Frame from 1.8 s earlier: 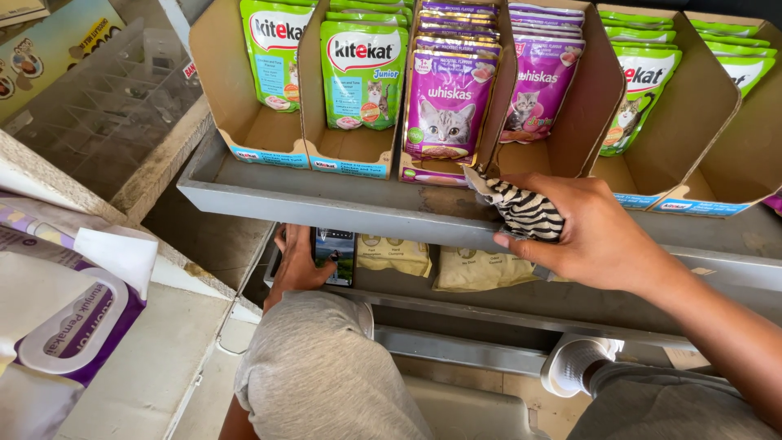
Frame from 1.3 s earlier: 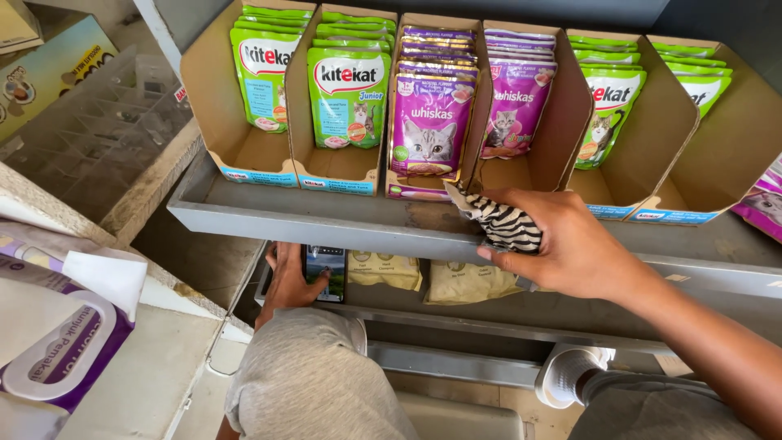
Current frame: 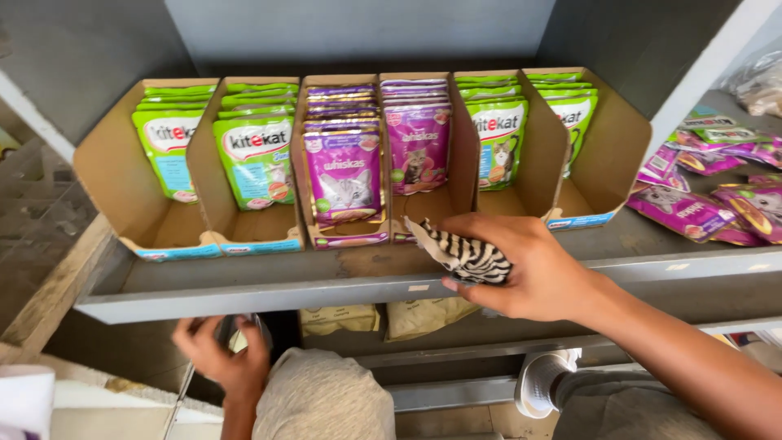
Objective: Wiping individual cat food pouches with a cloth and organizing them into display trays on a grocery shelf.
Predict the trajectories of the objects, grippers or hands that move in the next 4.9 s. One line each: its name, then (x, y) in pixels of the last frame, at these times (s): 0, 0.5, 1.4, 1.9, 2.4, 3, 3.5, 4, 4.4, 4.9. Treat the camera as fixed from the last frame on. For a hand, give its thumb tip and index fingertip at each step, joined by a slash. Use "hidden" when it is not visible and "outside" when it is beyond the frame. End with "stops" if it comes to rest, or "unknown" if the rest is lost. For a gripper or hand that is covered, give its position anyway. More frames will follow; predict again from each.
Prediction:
black-and-white striped cloth: (468, 255) (568, 289) (573, 311) (553, 317) (565, 310) (553, 309) (670, 319) (759, 184) (522, 143) (508, 180)
purple Whiskas cat food pouch: (758, 208) (758, 208) outside outside outside outside (777, 157) (546, 159) (474, 170) (497, 125)
right hand: (456, 284)/(444, 234) (585, 322)/(560, 261) (583, 304)/(573, 273) (569, 312)/(567, 286) (579, 297)/(568, 274) (562, 327)/(563, 272) (689, 329)/(666, 279) (697, 210)/outside (502, 220)/(512, 144) (493, 238)/(495, 158)

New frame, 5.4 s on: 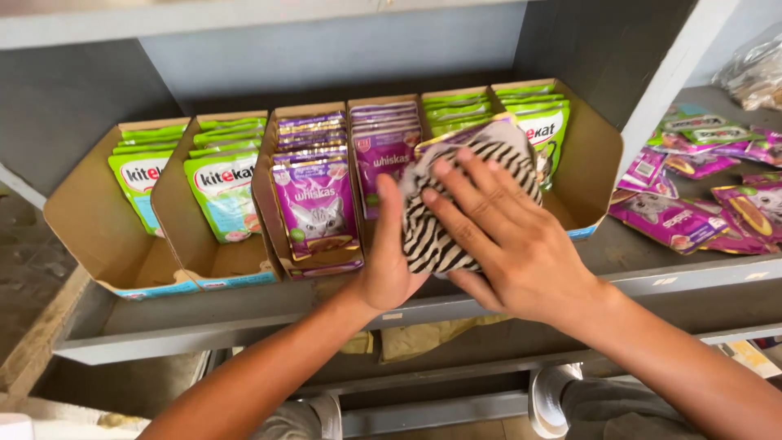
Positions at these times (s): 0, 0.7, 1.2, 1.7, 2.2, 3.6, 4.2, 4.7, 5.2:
black-and-white striped cloth: (464, 202) (453, 199) (455, 201) (474, 188) (441, 212) (454, 206) (449, 229) (456, 209) (444, 216)
purple Whiskas cat food pouch: (458, 144) (445, 147) (437, 149) (427, 206) (432, 161) (432, 162) (423, 170) (425, 173) (429, 173)
left hand: (377, 186)/(455, 150) (375, 190)/(447, 163) (382, 195)/(449, 162) (377, 195)/(452, 156) (377, 197)/(447, 171) (359, 190)/(440, 157) (346, 187)/(432, 175) (357, 182)/(447, 167) (371, 186)/(458, 175)
right hand: (450, 257)/(443, 178) (441, 257)/(429, 181) (444, 256)/(439, 176) (449, 242)/(451, 166) (431, 269)/(415, 193) (440, 264)/(433, 188) (438, 275)/(434, 203) (446, 261)/(438, 186) (447, 270)/(428, 202)

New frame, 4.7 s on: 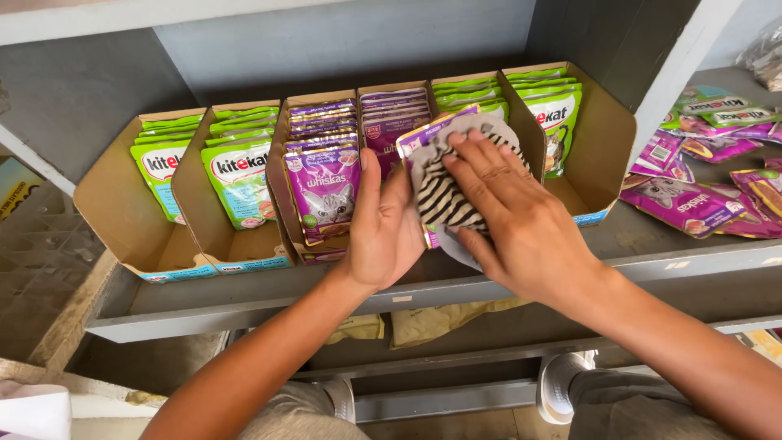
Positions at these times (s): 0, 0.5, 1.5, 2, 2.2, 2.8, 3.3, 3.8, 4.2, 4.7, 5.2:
black-and-white striped cloth: (464, 186) (452, 192) (500, 200) (587, 206) (616, 244) (649, 259) (629, 251) (562, 209) (513, 225) (527, 207) (528, 215)
purple Whiskas cat food pouch: (434, 149) (437, 150) (465, 147) (562, 155) (610, 169) (652, 177) (617, 164) (526, 150) (456, 138) (450, 147) (474, 142)
left hand: (365, 159)/(456, 143) (379, 163)/(466, 152) (427, 160)/(477, 143) (526, 168)/(585, 153) (561, 180)/(612, 172) (609, 188)/(665, 183) (570, 171)/(630, 163) (496, 160)/(540, 145) (398, 137)/(468, 109) (395, 139)/(466, 114) (414, 139)/(480, 123)
right hand: (455, 238)/(447, 162) (455, 247)/(436, 178) (485, 255)/(481, 179) (571, 270)/(582, 187) (595, 299)/(600, 219) (633, 313)/(631, 239) (607, 300)/(612, 224) (548, 264)/(548, 185) (507, 278)/(490, 206) (513, 268)/(501, 199) (524, 275)/(510, 203)

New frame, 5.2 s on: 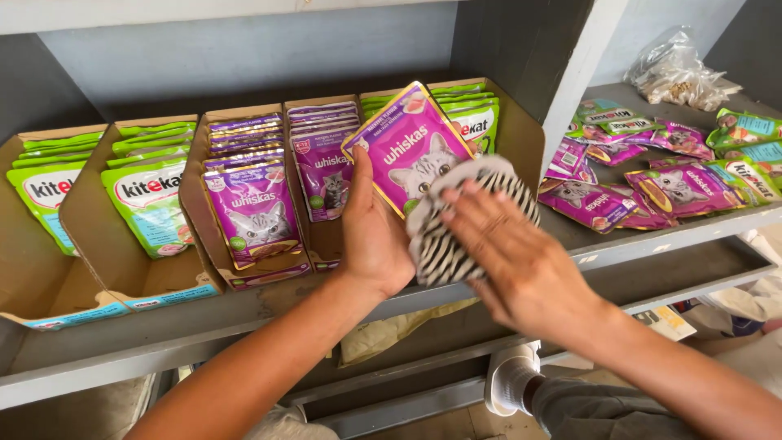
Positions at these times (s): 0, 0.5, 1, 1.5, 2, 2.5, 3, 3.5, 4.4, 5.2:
black-and-white striped cloth: (468, 222) (475, 240) (500, 232) (496, 216) (454, 199) (503, 221) (568, 223) (562, 213) (482, 235) (439, 226)
purple Whiskas cat food pouch: (413, 154) (424, 161) (434, 169) (438, 176) (418, 164) (562, 147) (555, 167) (525, 281) (467, 144) (436, 152)
left hand: (354, 152)/(418, 135) (365, 158)/(429, 138) (384, 158)/(466, 143) (395, 165)/(460, 165) (355, 169)/(457, 157) (427, 174)/(522, 159) (464, 180)/(583, 184) (463, 175)/(573, 173) (403, 186)/(478, 138) (394, 177)/(443, 152)
right hand: (468, 280)/(450, 212) (474, 288)/(455, 223) (494, 292)/(473, 224) (502, 271)/(483, 205) (440, 252)/(436, 183) (478, 279)/(485, 206) (552, 280)/(552, 206) (538, 275)/(536, 202) (454, 265)/(480, 170) (449, 278)/(456, 225)

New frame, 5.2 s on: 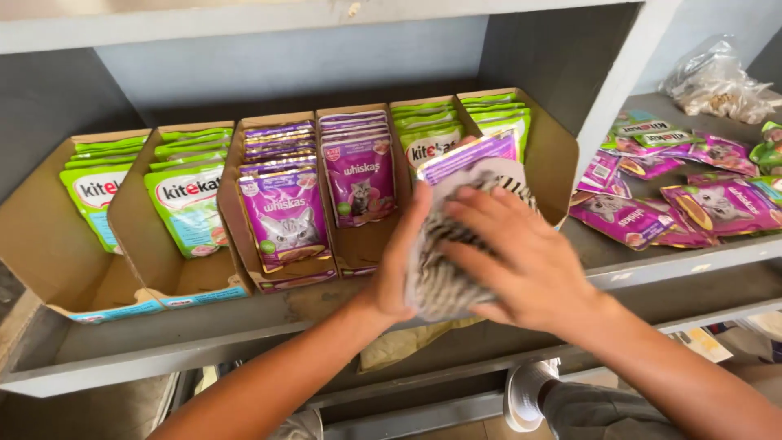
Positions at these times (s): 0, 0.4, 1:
black-and-white striped cloth: (464, 238) (485, 206) (489, 214)
purple Whiskas cat food pouch: (464, 165) (458, 171) (448, 180)
left hand: (421, 188)/(471, 164) (395, 190)/(486, 171) (408, 189)/(479, 146)
right hand: (472, 291)/(482, 238) (470, 266)/(467, 185) (482, 277)/(475, 187)

